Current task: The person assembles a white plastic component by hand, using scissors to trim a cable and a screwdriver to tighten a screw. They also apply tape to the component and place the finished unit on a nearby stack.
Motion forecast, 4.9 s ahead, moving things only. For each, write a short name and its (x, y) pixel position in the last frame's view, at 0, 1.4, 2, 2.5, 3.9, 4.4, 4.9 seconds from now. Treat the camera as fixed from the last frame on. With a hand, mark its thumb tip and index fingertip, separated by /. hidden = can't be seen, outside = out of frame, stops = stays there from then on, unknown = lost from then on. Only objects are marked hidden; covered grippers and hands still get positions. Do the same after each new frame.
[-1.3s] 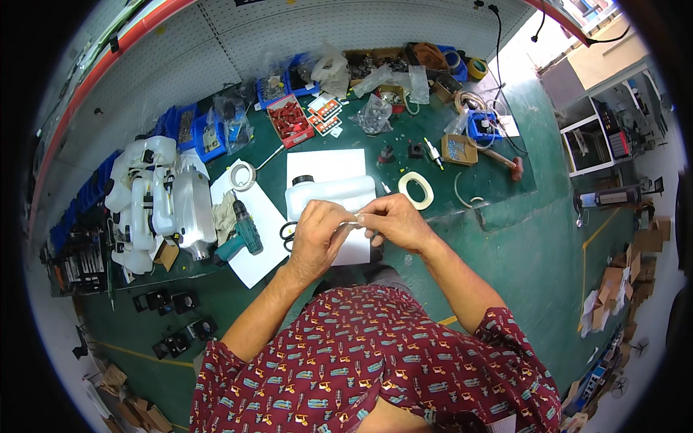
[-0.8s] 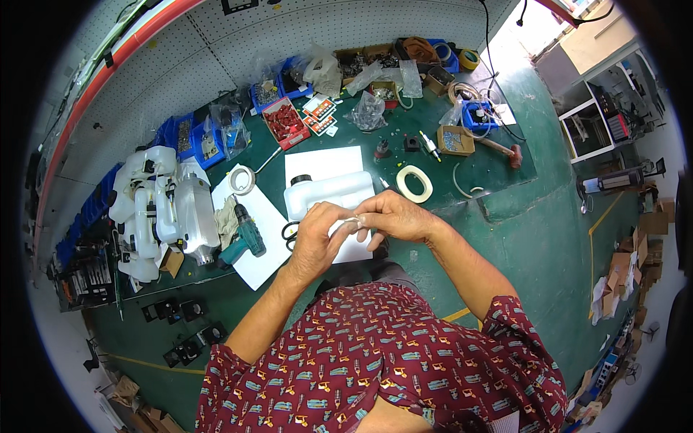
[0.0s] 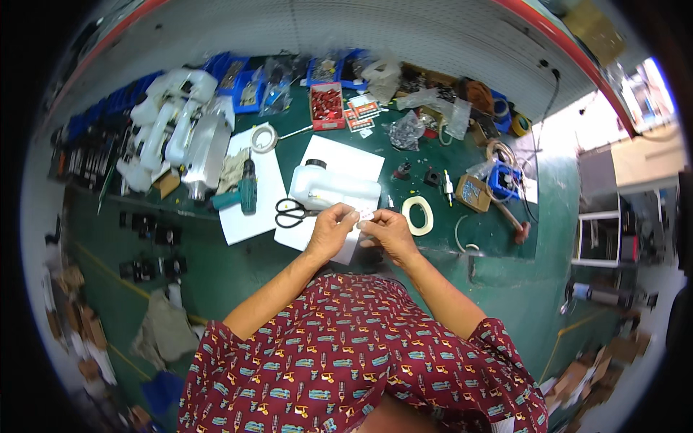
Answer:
small fuel filter with clear hose: (362, 218) (358, 223) (352, 211) stops
left hand: (356, 215)/(359, 218) (352, 206)/(353, 212) (353, 203)/(351, 217) (350, 207)/(351, 220) (324, 206)/(328, 201) stops
right hand: (363, 222)/(363, 223) (367, 200)/(362, 180) (365, 201)/(361, 181) (364, 203)/(359, 183) (384, 224)/(387, 217) (383, 219)/(398, 206) (397, 179)/(409, 170)

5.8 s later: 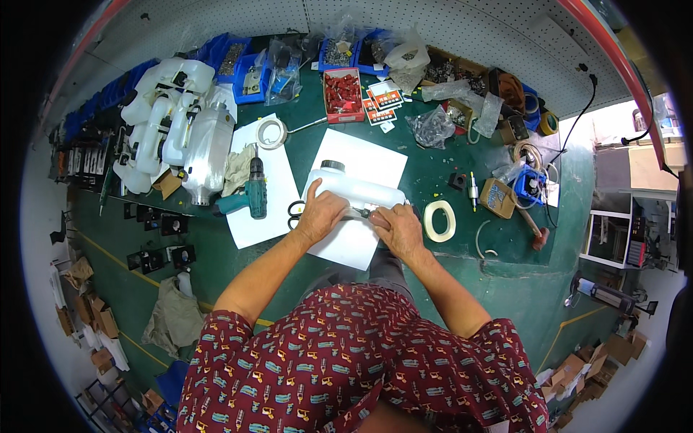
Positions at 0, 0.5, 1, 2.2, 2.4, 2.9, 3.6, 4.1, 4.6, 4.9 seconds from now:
small fuel filter with clear hose: (356, 211) (356, 210) (369, 211) (370, 207) (360, 207) stops
metal pump with black rubber mount: hidden hidden hidden (408, 216) (384, 219) (379, 218) (378, 215) stops
small dark bottle with red nozzle: (377, 219) (376, 217) (403, 201) (435, 175) stops
right hand: (378, 228)/(380, 211) (378, 225)/(379, 214) (393, 208)/(400, 195) (397, 223)/(408, 203) (376, 229)/(383, 207) (371, 229)/(377, 206) stops

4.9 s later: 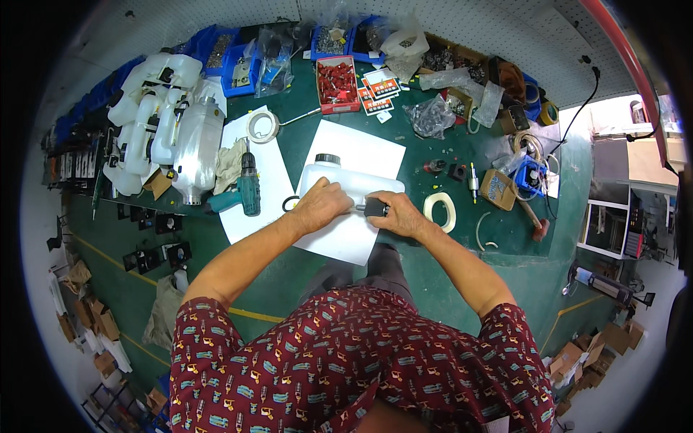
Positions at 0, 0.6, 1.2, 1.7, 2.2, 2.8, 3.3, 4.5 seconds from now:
white plastic tank with black cap: (352, 183) (353, 188) (354, 186) (354, 185) (350, 183) (369, 188) (365, 199) (366, 204)
small fuel filter with clear hose: (355, 206) (353, 206) (353, 204) (354, 203) (357, 207) (353, 186) (349, 193) (351, 195)
metal pump with black rubber mount: (375, 207) (377, 208) (376, 207) (378, 204) (379, 218) (353, 212) (343, 211) (345, 210)
left hand: (344, 210)/(342, 209) (339, 208)/(339, 204) (342, 208)/(340, 206) (343, 205)/(340, 203) (368, 207)/(373, 207) (356, 195)/(356, 198) (353, 209)/(352, 203) (357, 216)/(345, 207)
right hand: (373, 220)/(369, 200) (371, 219)/(373, 201) (372, 218)/(371, 201) (371, 216)/(373, 198) (375, 220)/(373, 199) (371, 221)/(386, 208) (360, 186)/(353, 187) (360, 192)/(354, 192)

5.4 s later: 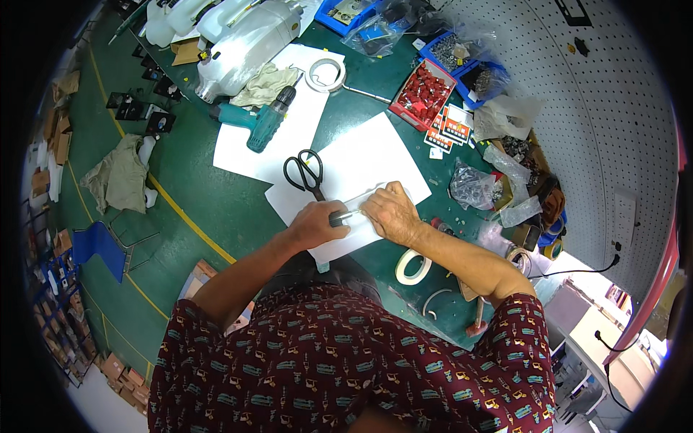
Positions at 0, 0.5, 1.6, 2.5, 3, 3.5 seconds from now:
white plastic tank with black cap: (363, 224) (364, 225) (363, 227) (353, 227) (365, 224) (370, 195)
small fuel filter with clear hose: (361, 209) (360, 212) (361, 211) (357, 211) (350, 209) (353, 192)
left hand: (347, 229)/(341, 219) (347, 231)/(343, 218) (347, 230)/(342, 219) (339, 219)/(341, 205) (338, 225)/(339, 207) (349, 213)/(343, 208)
right hand: (371, 212)/(367, 211) (372, 214)/(368, 213) (369, 212)/(366, 210) (363, 215)/(365, 202) (361, 228)/(374, 227) (374, 208)/(390, 198)

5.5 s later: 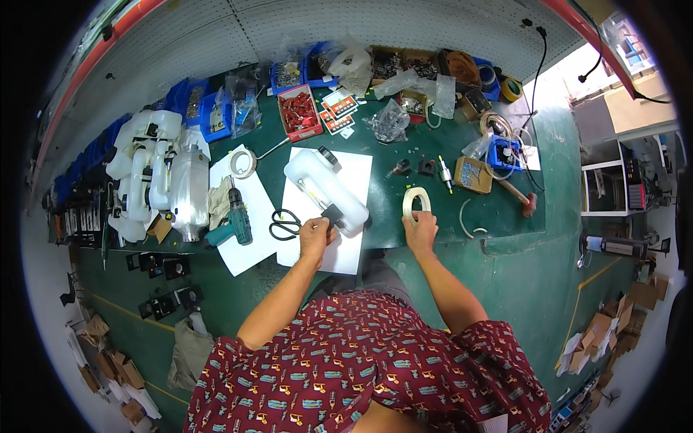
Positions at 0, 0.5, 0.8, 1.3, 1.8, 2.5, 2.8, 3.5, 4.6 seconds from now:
metal pump with black rubber mount: (331, 214) (336, 211) (339, 209) (343, 206) stops
cream tape roll: (417, 205) (333, 205) (322, 206) (312, 214) (329, 221) (329, 224) (328, 224) (322, 219) (329, 221)
left hand: (326, 218)/(326, 222) (316, 212)/(330, 207) (326, 218)/(331, 203) (316, 228)/(320, 214) (327, 240)/(331, 233) (329, 240)/(334, 231) (330, 239)/(333, 229) (327, 223)/(330, 216) (338, 211)/(326, 227)
right hand: (402, 221)/(411, 212) (336, 231)/(340, 217) (333, 234)/(330, 220) (351, 215)/(349, 198) (348, 205)/(346, 200) (344, 207)/(341, 208) (343, 206)/(344, 208) (350, 191)/(351, 194) (357, 182)/(361, 187)

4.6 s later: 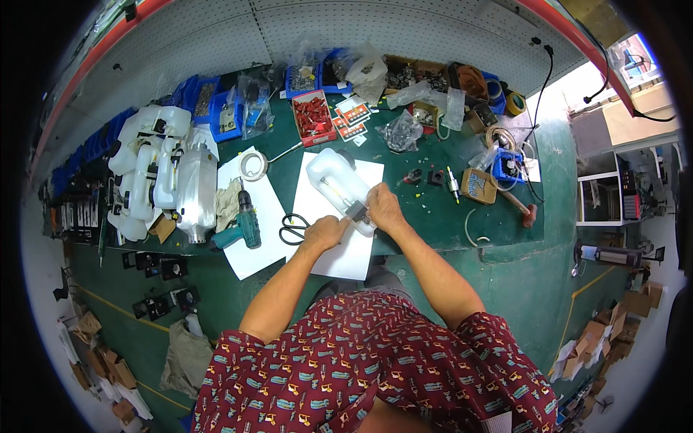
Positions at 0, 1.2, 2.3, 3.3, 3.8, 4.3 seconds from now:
white plastic tank with black cap: (341, 187) (339, 187) (358, 189) (336, 247) (343, 213) (337, 197)
small fuel filter with clear hose: (341, 199) (342, 201) (373, 179) (347, 264) (341, 218) hidden
metal pump with black rubber mount: (356, 211) (358, 212) (392, 190) (373, 264) (360, 222) (366, 218)
cream tape roll: (342, 227) hidden (358, 233) (358, 152) (369, 164) (372, 214)
left hand: (350, 218)/(336, 233) (348, 220)/(340, 236) (357, 231)/(352, 252) (365, 141)/(369, 148) (380, 150)/(382, 157) (380, 218)/(383, 214)
right hand: (370, 190)/(373, 195) (357, 223)/(367, 195) (390, 202)/(400, 181) (381, 275)/(376, 238) (365, 232)/(370, 199) (366, 225)/(363, 188)

